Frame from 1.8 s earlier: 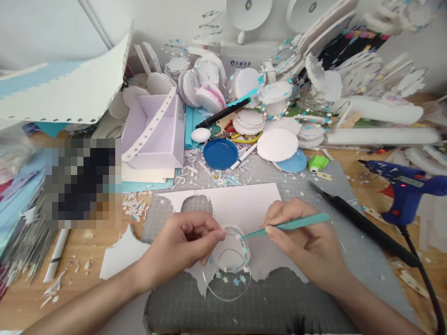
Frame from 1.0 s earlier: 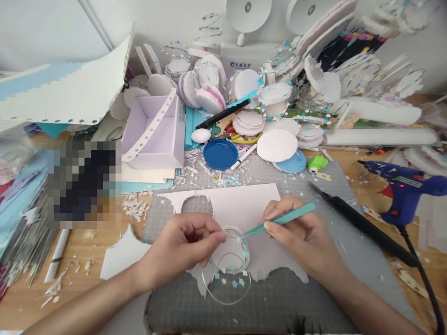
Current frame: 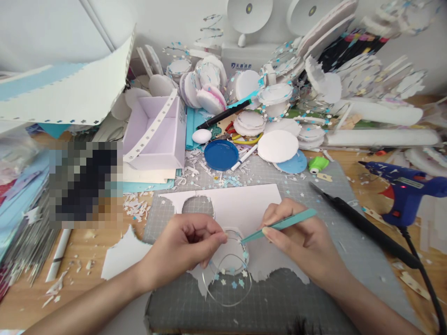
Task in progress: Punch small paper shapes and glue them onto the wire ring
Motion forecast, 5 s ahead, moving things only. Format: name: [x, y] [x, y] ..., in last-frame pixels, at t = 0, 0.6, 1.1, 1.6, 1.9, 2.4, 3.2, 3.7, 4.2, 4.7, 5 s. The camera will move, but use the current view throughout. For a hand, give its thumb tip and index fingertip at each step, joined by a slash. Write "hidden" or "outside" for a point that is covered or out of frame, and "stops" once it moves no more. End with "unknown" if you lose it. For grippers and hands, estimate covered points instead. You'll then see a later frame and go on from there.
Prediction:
wire ring with paper stars: [228, 266] [230, 268] [229, 268] [231, 266] [230, 256] [230, 248] [229, 249] [220, 262] [238, 278] [223, 271] [227, 260]
teal tweezers: [281, 225] [281, 215] [280, 223] [282, 217] [298, 210] [277, 235] [279, 223] [315, 241] [306, 216] [298, 194] [294, 181]
white paper sheet with scalloped cutouts: [241, 216] [241, 216] [241, 216] [241, 216] [241, 216] [241, 216] [241, 216] [241, 262] [240, 271] stops
left hand: [228, 235]/[222, 249] [228, 237]/[223, 250] [228, 236]/[222, 249] [227, 236]/[221, 250] [224, 227]/[220, 239] [221, 226]/[220, 233] [222, 222]/[218, 233] [220, 227]/[216, 242] [224, 233]/[225, 237] [225, 243]/[223, 236] [222, 230]/[222, 226]
right hand: [265, 227]/[271, 232] [270, 219]/[273, 219] [267, 225]/[271, 226] [275, 215]/[278, 219] [282, 213]/[280, 219] [243, 243]/[243, 246] [253, 223]/[247, 242] [301, 216]/[270, 220] unknown

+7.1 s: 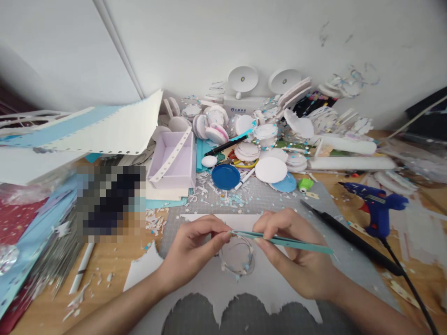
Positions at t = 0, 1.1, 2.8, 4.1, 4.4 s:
teal tweezers: [283, 242] [278, 258] [219, 278] [225, 280] [224, 282]
blue hot glue gun: [377, 204] [377, 204] hidden [288, 227] [300, 222]
left hand: [232, 234]/[236, 240] [228, 232]/[234, 250] [225, 249]/[203, 261] [227, 265]/[208, 268] [226, 265]/[206, 269]
right hand: [261, 242]/[267, 242] [256, 250]/[256, 271] unknown

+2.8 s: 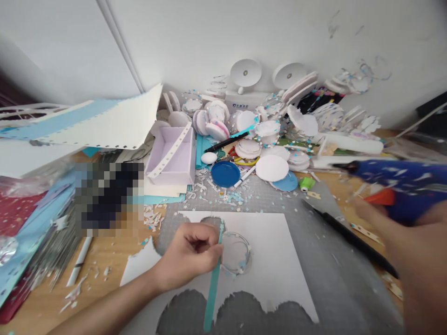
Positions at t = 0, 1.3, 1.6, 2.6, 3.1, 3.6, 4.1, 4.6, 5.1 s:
teal tweezers: [214, 276] [220, 279] [219, 281] [216, 285] [213, 280] [308, 257] [285, 221] [283, 224] [284, 220]
blue hot glue gun: hidden [288, 227] [300, 222] [383, 216] stops
left hand: [222, 248]/[199, 259] [223, 264]/[203, 266] [222, 263]/[202, 267] [219, 241]/[221, 263] [215, 231]/[193, 250] [219, 222]/[228, 239] [229, 232]/[229, 242] stops

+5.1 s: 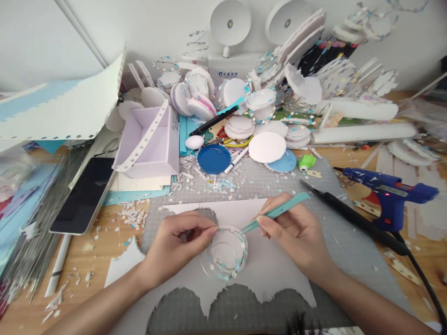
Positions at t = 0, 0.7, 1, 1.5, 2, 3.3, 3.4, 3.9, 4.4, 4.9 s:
wire ring with paper stars: [226, 253] [226, 253] [226, 246] [220, 229] [227, 244] [229, 239] [230, 241] [233, 251] [224, 253] [226, 256]
teal tweezers: [277, 211] [271, 213] [285, 200] [259, 223] [263, 223] [268, 218] [268, 218] [269, 218] [282, 211] [268, 219]
left hand: [216, 230]/[218, 236] [216, 230]/[218, 236] [213, 225]/[214, 232] [206, 213]/[209, 220] [215, 226]/[219, 223] [217, 229]/[216, 227] [218, 230]/[216, 228] [220, 234]/[219, 231] [218, 230]/[216, 242] [216, 231]/[216, 241]
right hand: [260, 217]/[264, 222] [257, 219]/[263, 223] [282, 199]/[280, 206] [238, 230]/[234, 232] [247, 233]/[247, 244] [244, 221]/[244, 232] [245, 222]/[245, 234] [249, 224]/[248, 237] [282, 187]/[263, 214] [258, 211]/[261, 220]

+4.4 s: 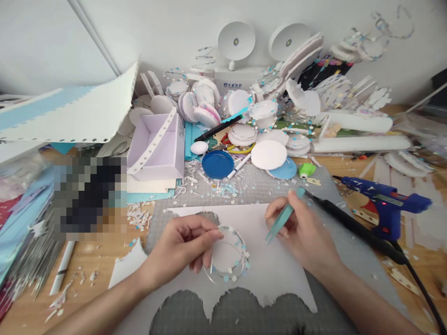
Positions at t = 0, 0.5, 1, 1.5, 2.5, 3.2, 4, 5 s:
wire ring with paper stars: [228, 255] [230, 257] [233, 258] [237, 269] [227, 254] [225, 252] [225, 253] [230, 254]
teal tweezers: [284, 216] [271, 223] [266, 224] [259, 227] [291, 216] [279, 247] [274, 254] [301, 221]
left hand: [223, 232]/[220, 244] [222, 233]/[220, 242] [224, 235]/[223, 241] [226, 239]/[227, 243] [217, 229]/[218, 236] [214, 224]/[217, 234] [216, 225]/[219, 236] [223, 235]/[227, 240]
right hand: [284, 193]/[266, 218] [261, 215]/[263, 224] [263, 213]/[260, 219] [257, 214]/[258, 219] [288, 210]/[283, 214] [261, 253]/[263, 251] [257, 257]/[257, 257] [292, 217]/[294, 222]

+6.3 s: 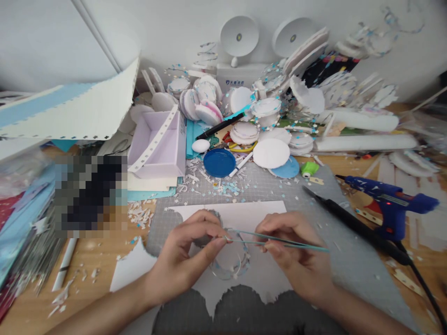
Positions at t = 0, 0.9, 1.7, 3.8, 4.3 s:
teal tweezers: [279, 241] [273, 233] [257, 241] [191, 289] [195, 287]
blue hot glue gun: [392, 202] [392, 202] [392, 202] outside [321, 209]
left hand: [224, 239]/[231, 244] [226, 242]/[233, 248] [219, 242]/[222, 248] [213, 250]/[194, 273] [218, 251]/[196, 267]
right hand: [268, 240]/[266, 235] [267, 227]/[280, 235] [254, 246]/[255, 245] [406, 209]/[428, 219] [293, 213]/[305, 225]

